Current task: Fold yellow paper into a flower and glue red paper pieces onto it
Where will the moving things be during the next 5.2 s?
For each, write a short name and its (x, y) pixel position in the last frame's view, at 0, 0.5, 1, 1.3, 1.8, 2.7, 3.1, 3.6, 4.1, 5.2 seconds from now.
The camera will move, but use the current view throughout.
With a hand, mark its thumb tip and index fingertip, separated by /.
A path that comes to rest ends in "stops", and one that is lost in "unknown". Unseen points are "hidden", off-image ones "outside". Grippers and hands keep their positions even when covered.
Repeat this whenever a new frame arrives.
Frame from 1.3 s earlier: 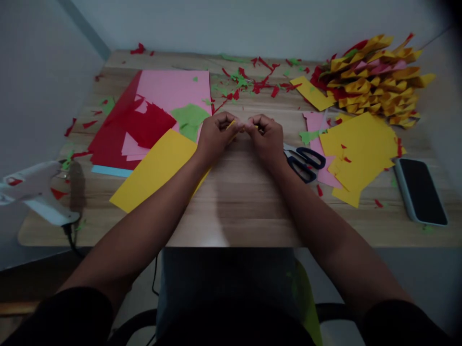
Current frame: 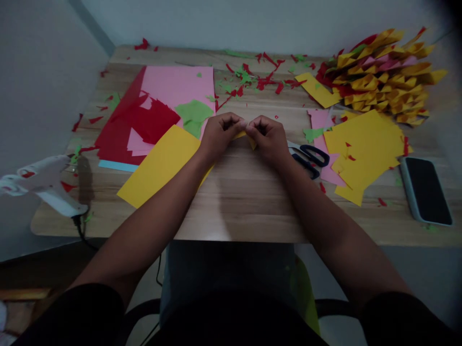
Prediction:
folded yellow paper flower: (247, 135) (248, 135) (244, 129) (242, 130) (246, 128) (246, 136) (245, 136) (241, 127) (241, 137) (243, 136)
left hand: (248, 122)/(242, 129) (250, 124)/(241, 132) (243, 116)/(233, 128) (244, 116)/(232, 127) (243, 116)/(234, 128) (244, 122)/(235, 129) (246, 118)/(235, 129) (251, 126)/(244, 131) (246, 132)/(243, 136) (239, 129)/(239, 134)
right hand: (244, 126)/(251, 135) (247, 121)/(259, 139) (248, 123)/(257, 134) (248, 123)/(258, 133) (252, 120)/(259, 134) (243, 126)/(256, 136) (242, 125)/(260, 143) (245, 126)/(249, 134) (247, 134)/(248, 137) (249, 133)/(249, 139)

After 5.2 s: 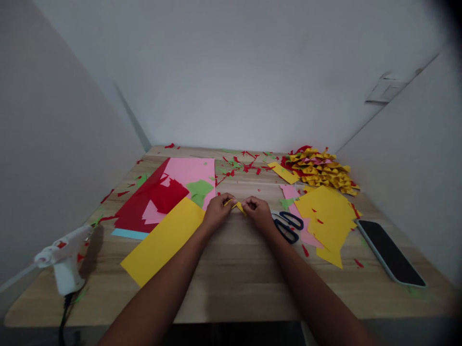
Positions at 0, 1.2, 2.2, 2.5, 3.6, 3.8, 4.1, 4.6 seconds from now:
folded yellow paper flower: (238, 206) (237, 210) (238, 206) (240, 209) (242, 212) (243, 210) (247, 203) (240, 209)
right hand: (243, 204)/(243, 208) (243, 204)/(242, 207) (246, 201)/(245, 205) (242, 205)/(241, 209) (243, 203)/(243, 205) (247, 201)/(245, 202) (253, 195)/(251, 198) (242, 202)/(244, 207)

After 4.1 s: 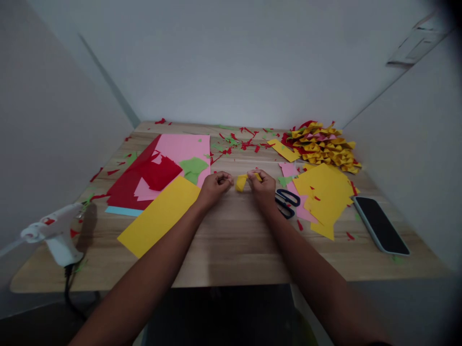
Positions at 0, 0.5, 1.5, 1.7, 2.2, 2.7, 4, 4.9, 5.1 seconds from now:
folded yellow paper flower: (243, 181) (236, 187) (232, 179) (232, 181) (233, 178) (242, 180) stops
left hand: (233, 180)/(232, 182) (236, 181)/(233, 184) (231, 173)/(226, 178) (234, 176)/(230, 179) (237, 187)/(232, 172) (235, 181)/(234, 187) (232, 180)/(234, 175) (237, 188)/(240, 186) (234, 184)/(237, 183)
right hand: (250, 173)/(247, 176) (237, 180)/(239, 185) (244, 176)/(242, 181) (238, 184)/(238, 175) (245, 176)/(246, 178) (236, 182)/(241, 183) (240, 183)/(243, 186) (237, 183)/(239, 177) (242, 179)/(245, 177)

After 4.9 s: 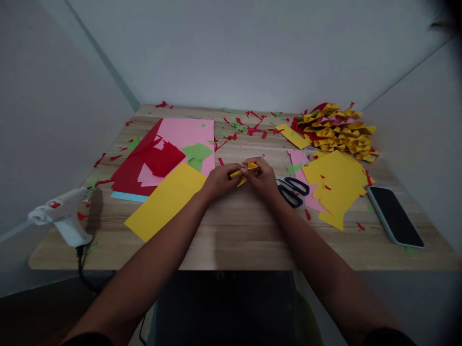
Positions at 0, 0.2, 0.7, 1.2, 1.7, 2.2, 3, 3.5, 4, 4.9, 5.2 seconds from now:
folded yellow paper flower: (244, 172) (245, 169) (243, 165) (245, 171) (245, 163) (245, 163) (245, 164) (246, 164) (248, 163) (246, 169) (251, 203)
left hand: (242, 175)/(245, 174) (239, 172)/(241, 171) (235, 167)/(234, 164) (239, 169)/(240, 169) (237, 164)/(233, 161) (240, 166)/(234, 166) (237, 160)/(231, 165) (238, 166)/(234, 165) (242, 170)/(237, 164) (241, 175)/(236, 167) (247, 214)/(234, 195)
right hand: (242, 170)/(244, 164) (248, 166)/(250, 164) (251, 165)/(251, 163) (243, 172)/(246, 163) (247, 166)/(250, 160) (248, 165)/(251, 162) (251, 162)/(255, 168) (249, 164)/(252, 164) (245, 166)/(250, 161) (258, 173)/(260, 166) (257, 212)/(257, 210)

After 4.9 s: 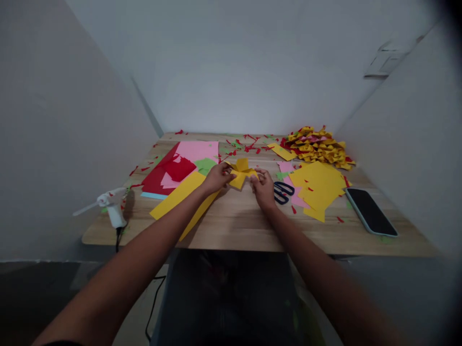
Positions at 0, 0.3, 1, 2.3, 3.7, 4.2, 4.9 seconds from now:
folded yellow paper flower: (242, 173) (244, 196) (252, 223) stops
left hand: (238, 177)/(234, 172) (241, 203)/(232, 192) (256, 248)/(256, 232) (255, 245)/(258, 233) (255, 246)/(257, 234) (255, 246)/(257, 234) (242, 231)/(240, 232)
right hand: (250, 175)/(253, 172) (249, 201)/(250, 202) (259, 226)/(263, 229) (262, 227)/(262, 228) (265, 229)/(261, 227) (267, 229)/(260, 225) (265, 233)/(259, 227)

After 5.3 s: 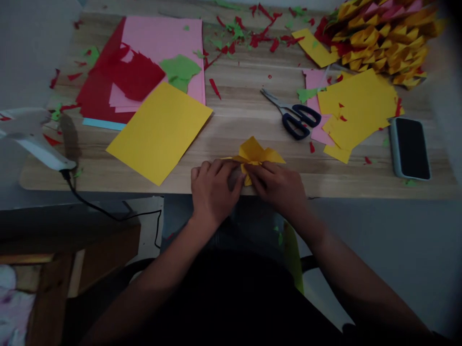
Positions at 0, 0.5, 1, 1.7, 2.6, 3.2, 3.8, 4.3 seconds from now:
folded yellow paper flower: (252, 158) (255, 162) (256, 162) (255, 161) (255, 162) (256, 165) (254, 158) (245, 169)
left hand: (242, 175)/(237, 166) (245, 176)/(241, 170) (245, 177)/(241, 174) (244, 169)/(243, 170) (242, 174)/(244, 174) (240, 178)/(245, 176) (248, 169)/(248, 157) (240, 173)/(236, 173)
right hand: (250, 175)/(246, 168) (252, 180)/(246, 171) (254, 179)/(247, 173) (256, 179)/(247, 170) (258, 179)/(248, 171) (259, 178)/(252, 171) (261, 173)/(249, 165) (254, 173)/(248, 170)

